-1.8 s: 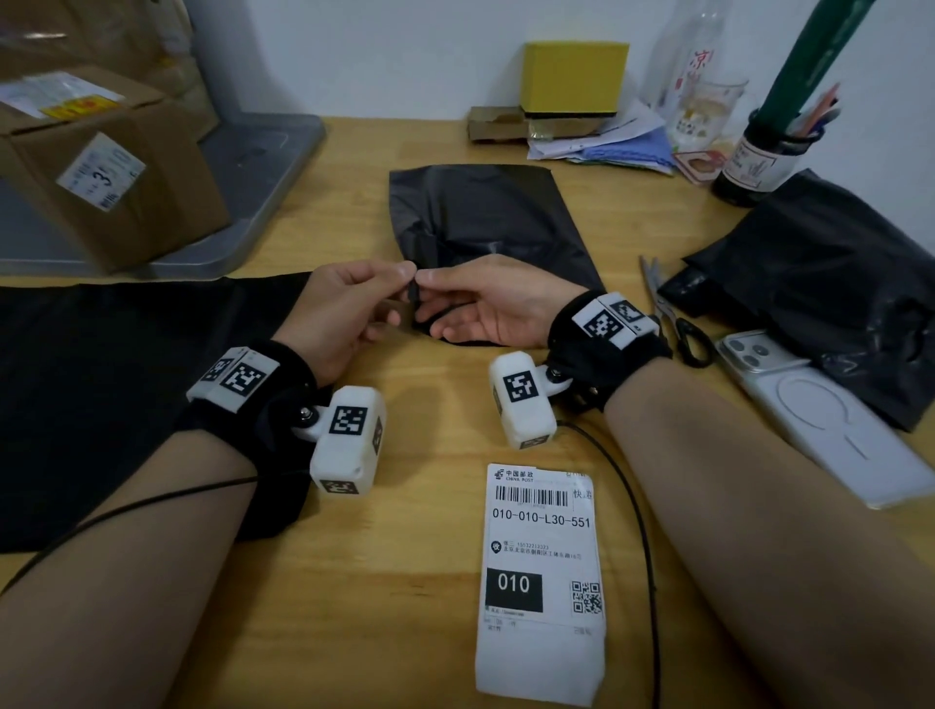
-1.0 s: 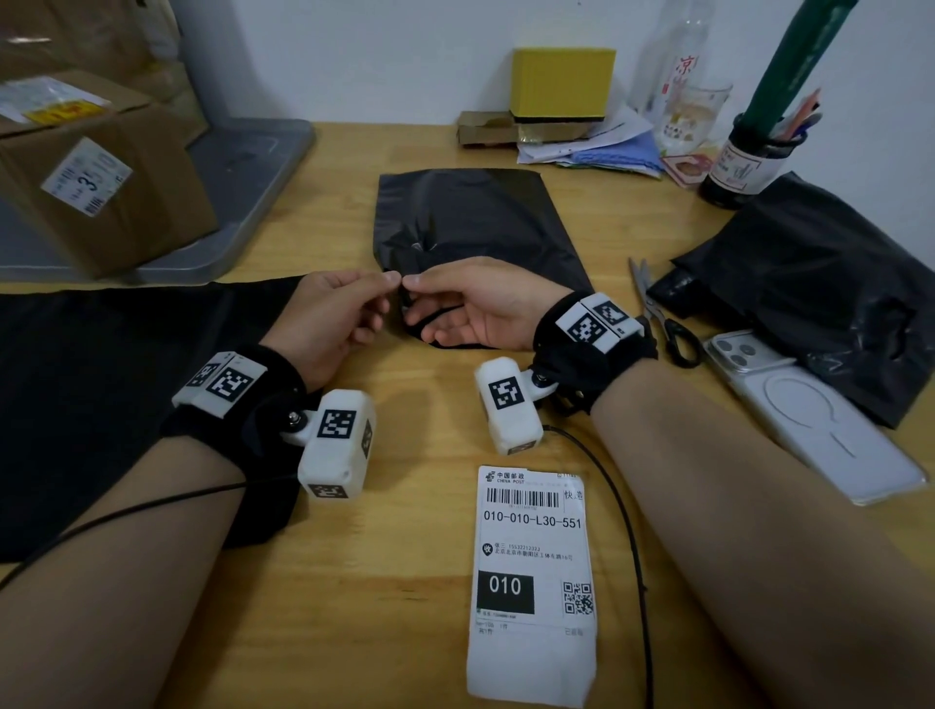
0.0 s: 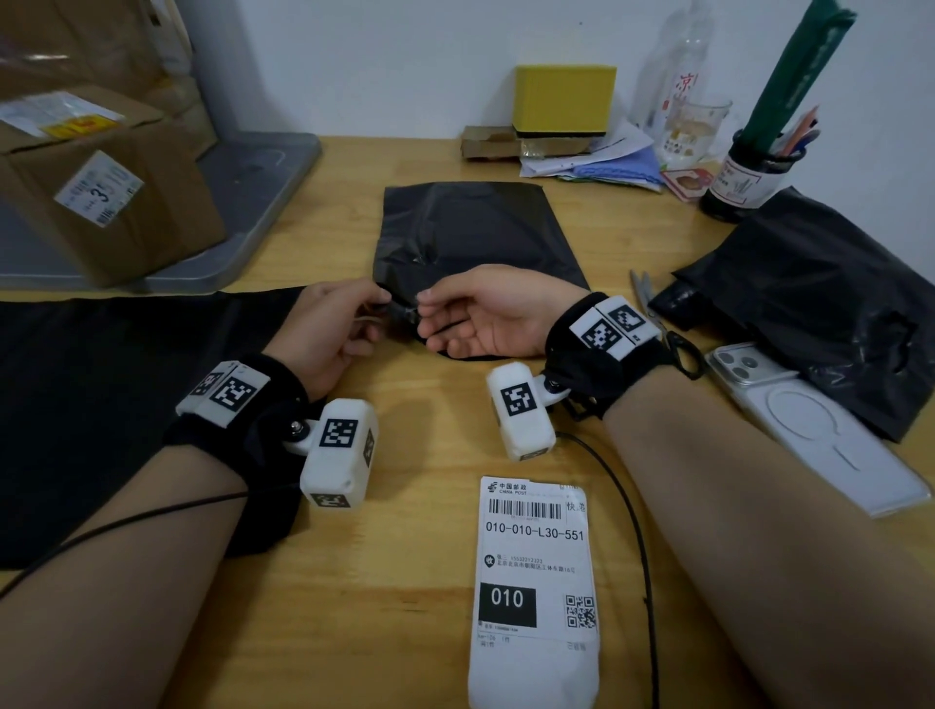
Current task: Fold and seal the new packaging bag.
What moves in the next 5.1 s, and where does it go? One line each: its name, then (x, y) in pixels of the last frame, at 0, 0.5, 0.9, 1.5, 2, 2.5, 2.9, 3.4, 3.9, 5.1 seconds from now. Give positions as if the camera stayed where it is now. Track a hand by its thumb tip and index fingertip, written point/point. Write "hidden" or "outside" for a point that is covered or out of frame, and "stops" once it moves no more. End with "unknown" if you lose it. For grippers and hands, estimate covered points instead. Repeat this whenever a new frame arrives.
flat black mailer bag: (475, 249) (471, 255) (472, 260) (475, 273) (479, 275) (485, 274) (488, 277) (488, 279) (504, 282) (499, 278)
clear adhesive liner strip: hidden (439, 305) (481, 317) (497, 334) (546, 342) (586, 334) (605, 331) hidden hidden hidden
left hand: (387, 295)/(381, 301) (381, 294)/(376, 298) (382, 296)/(377, 301) (370, 326)/(365, 332) (366, 337)/(358, 338) (367, 338)/(358, 333) (365, 338)/(357, 339) (368, 335)/(360, 343) (396, 309)/(393, 317) (735, 377)/(736, 388)
right hand: (422, 302)/(423, 314) (456, 299)/(456, 314) (509, 319)/(510, 332) (535, 332)/(535, 347) (600, 343)/(599, 355) (688, 331)/(677, 340) (761, 320)/(752, 327) (838, 301)/(816, 301) (863, 296)/(860, 306) (813, 281)/(848, 304)

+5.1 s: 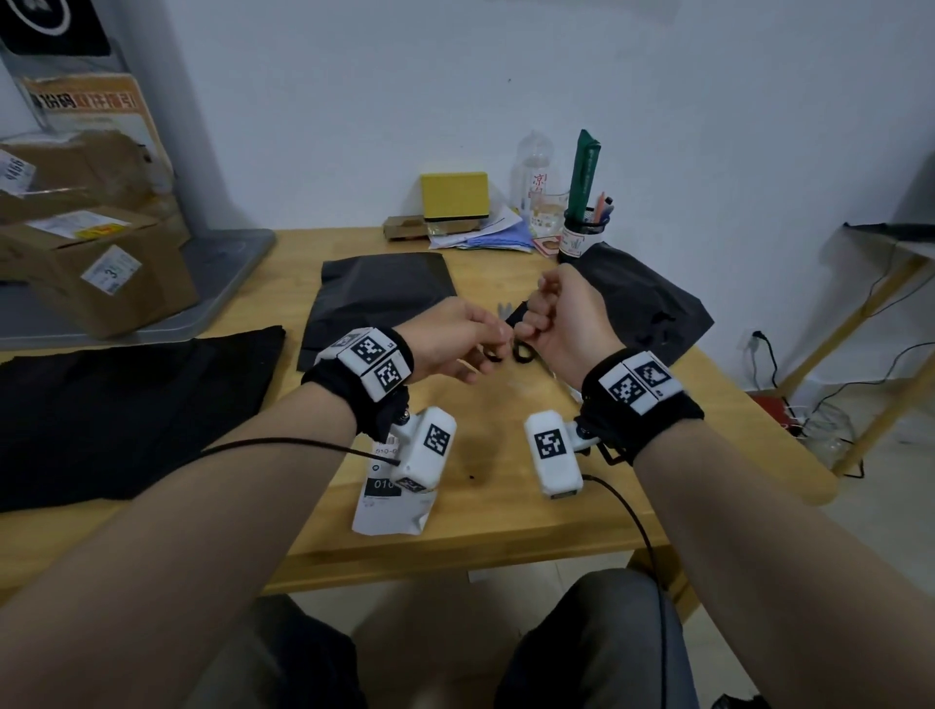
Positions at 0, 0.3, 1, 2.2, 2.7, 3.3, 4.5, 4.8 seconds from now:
left hand: (507, 337)/(511, 345) (515, 359)/(514, 366) (462, 324)/(481, 332) (304, 338)/(300, 333) (306, 351)/(300, 351) (287, 365)/(292, 359) (296, 367)/(300, 363) (304, 368)/(292, 363)
right hand: (541, 282)/(548, 290) (516, 260)/(527, 268) (441, 277)/(452, 327) (482, 326)/(487, 330) (461, 332)/(484, 325) (460, 338)/(469, 331) (474, 339)/(460, 345) (468, 343)/(461, 347)

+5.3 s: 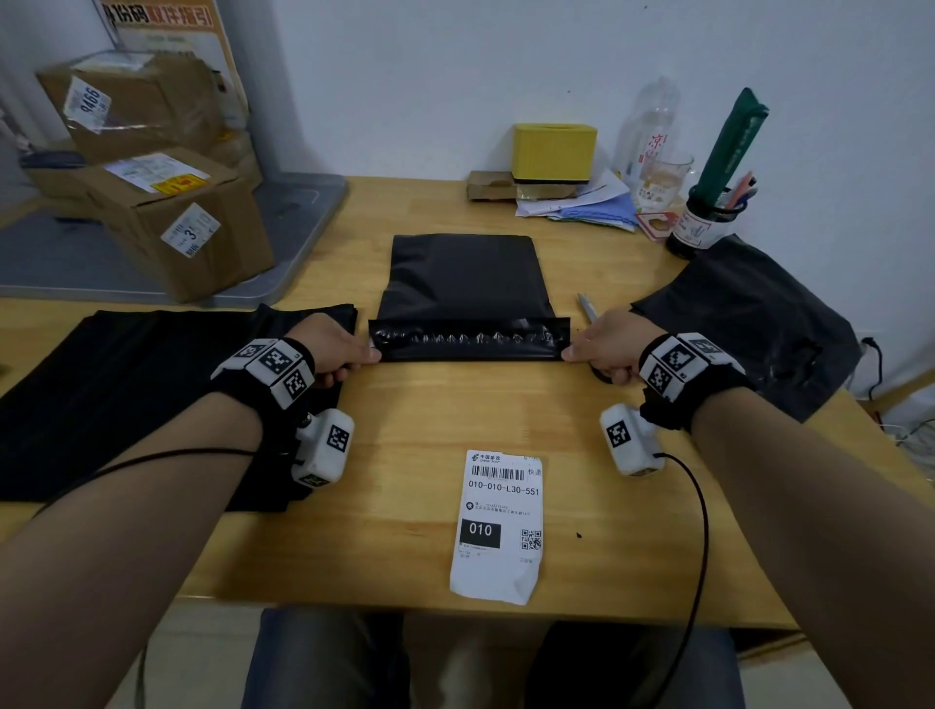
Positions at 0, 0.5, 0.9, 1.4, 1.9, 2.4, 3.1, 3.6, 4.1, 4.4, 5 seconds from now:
clear adhesive liner strip: hidden hidden hidden hidden hidden hidden hidden hidden (475, 320) (485, 337) hidden
left hand: (380, 356)/(361, 367) (382, 357)/(347, 370) (379, 366)/(342, 370) (406, 300)/(393, 329) (478, 318)/(499, 343) (463, 319)/(485, 344) (398, 308)/(417, 350) (384, 297)/(391, 347) (433, 287)/(447, 342) (428, 305)/(445, 346) (402, 315)/(423, 352)
right hand: (567, 353)/(579, 345) (569, 363)/(589, 358) (565, 367)/(595, 353) (540, 279)/(566, 304) (492, 284)/(505, 307) (481, 312)/(499, 330) (488, 317)/(507, 331) (513, 323)/(532, 341) (451, 294)/(450, 319) (456, 321)/(451, 344) (551, 327)/(540, 347)

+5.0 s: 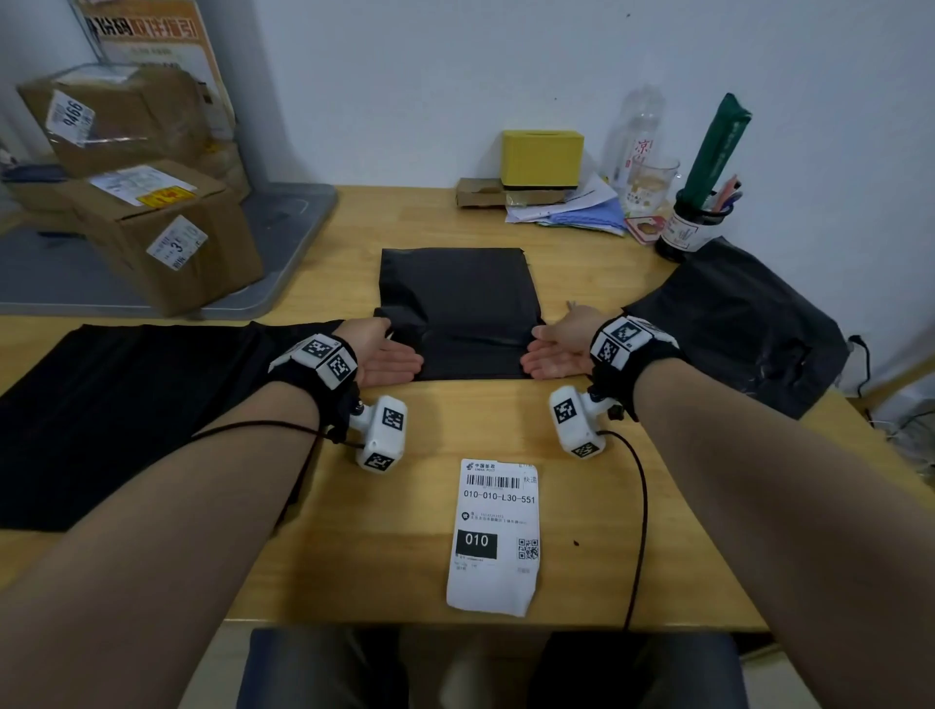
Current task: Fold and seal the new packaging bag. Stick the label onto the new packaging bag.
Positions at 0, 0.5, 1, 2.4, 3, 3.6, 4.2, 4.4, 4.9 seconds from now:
white shipping label: (494, 535) (494, 535) (494, 535) (482, 312) (466, 275) (466, 279) stops
left hand: (393, 323)/(416, 360) (380, 330)/(374, 355) (466, 410)/(467, 425) (453, 262)/(453, 265) (454, 244)/(451, 240) (453, 257)/(446, 256) (453, 265)/(435, 263) (449, 266)/(431, 262) (457, 220)/(470, 253)
right hand: (543, 332)/(532, 353) (545, 336)/(547, 345) (537, 385)/(552, 429) (497, 331)/(526, 337) (483, 297)/(489, 321) (481, 300)/(491, 318) (481, 308)/(504, 318) (480, 308)/(508, 316) (501, 235)/(513, 254)

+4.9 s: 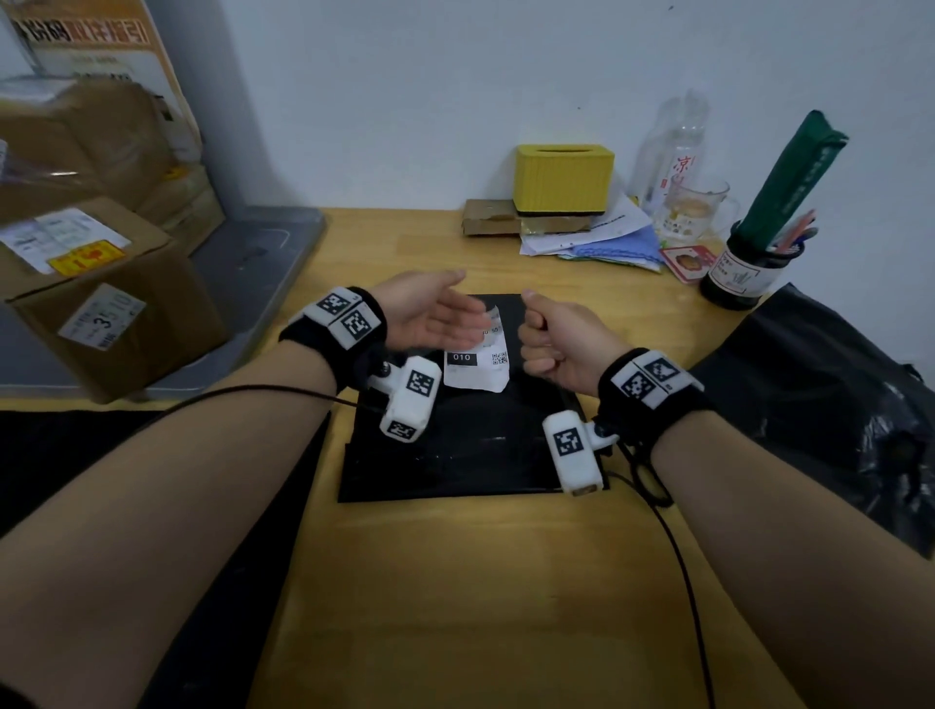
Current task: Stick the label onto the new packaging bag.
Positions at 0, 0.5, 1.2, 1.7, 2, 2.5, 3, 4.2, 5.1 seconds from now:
white shipping label: (478, 354) (476, 354) (485, 377) (481, 356) (477, 355) (479, 354) (479, 360) (466, 355) (469, 361)
left hand: (465, 273)/(481, 312) (467, 286)/(466, 312) (508, 317)/(511, 345) (476, 281)/(480, 307) (457, 283)/(474, 315) (459, 334)/(472, 368) (471, 304)/(481, 335) (398, 301)/(447, 344) (421, 304)/(455, 345)
right hand: (521, 293)/(537, 322) (517, 315)/(534, 336) (526, 316)/(541, 336) (523, 319)/(540, 338) (527, 312)/(542, 334) (532, 313)/(544, 335) (533, 316)/(544, 337) (469, 325)/(457, 353) (474, 321)/(462, 350)

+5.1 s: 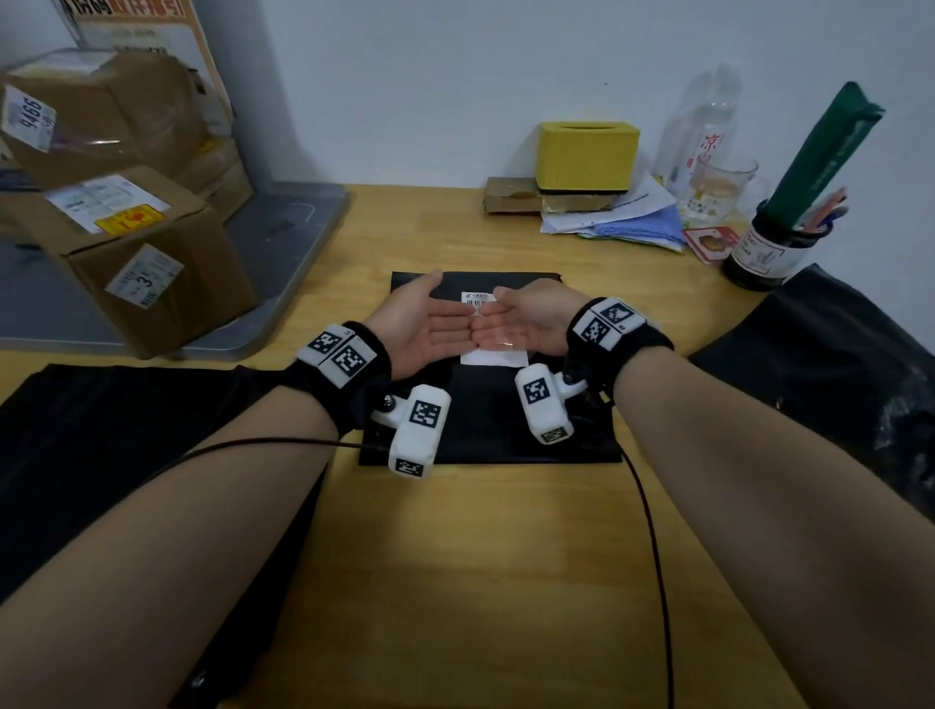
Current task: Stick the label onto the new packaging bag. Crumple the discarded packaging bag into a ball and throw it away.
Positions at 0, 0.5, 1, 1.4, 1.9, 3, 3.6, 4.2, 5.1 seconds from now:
white shipping label: (488, 327) (493, 336) (501, 350) (501, 350) (501, 350) (501, 350) (501, 350) (501, 350) hidden
wrinkled black plastic bag: (833, 373) (833, 373) (833, 373) (833, 373) (833, 373) (833, 373) (842, 348) (889, 260) (555, 361)
clear adhesive liner strip: (505, 345) (546, 350) (623, 428) (615, 436) (563, 351) hidden (641, 403) (648, 396) hidden
left hand: (443, 272)/(474, 314) (449, 302)/(471, 334) (457, 373)/(473, 405) (442, 365)/(434, 376) (615, 379)/(608, 399) (644, 389)/(638, 391) (658, 386)/(657, 395) (666, 382)/(663, 384) (584, 311)/(625, 377)
right hand: (493, 292)/(481, 319) (519, 328)/(517, 357) (578, 346)/(569, 383) (638, 336)/(623, 358) (604, 308)/(584, 293) (617, 346)/(608, 313) (748, 408)/(774, 407) (877, 329)/(834, 305) (553, 344)/(560, 353)

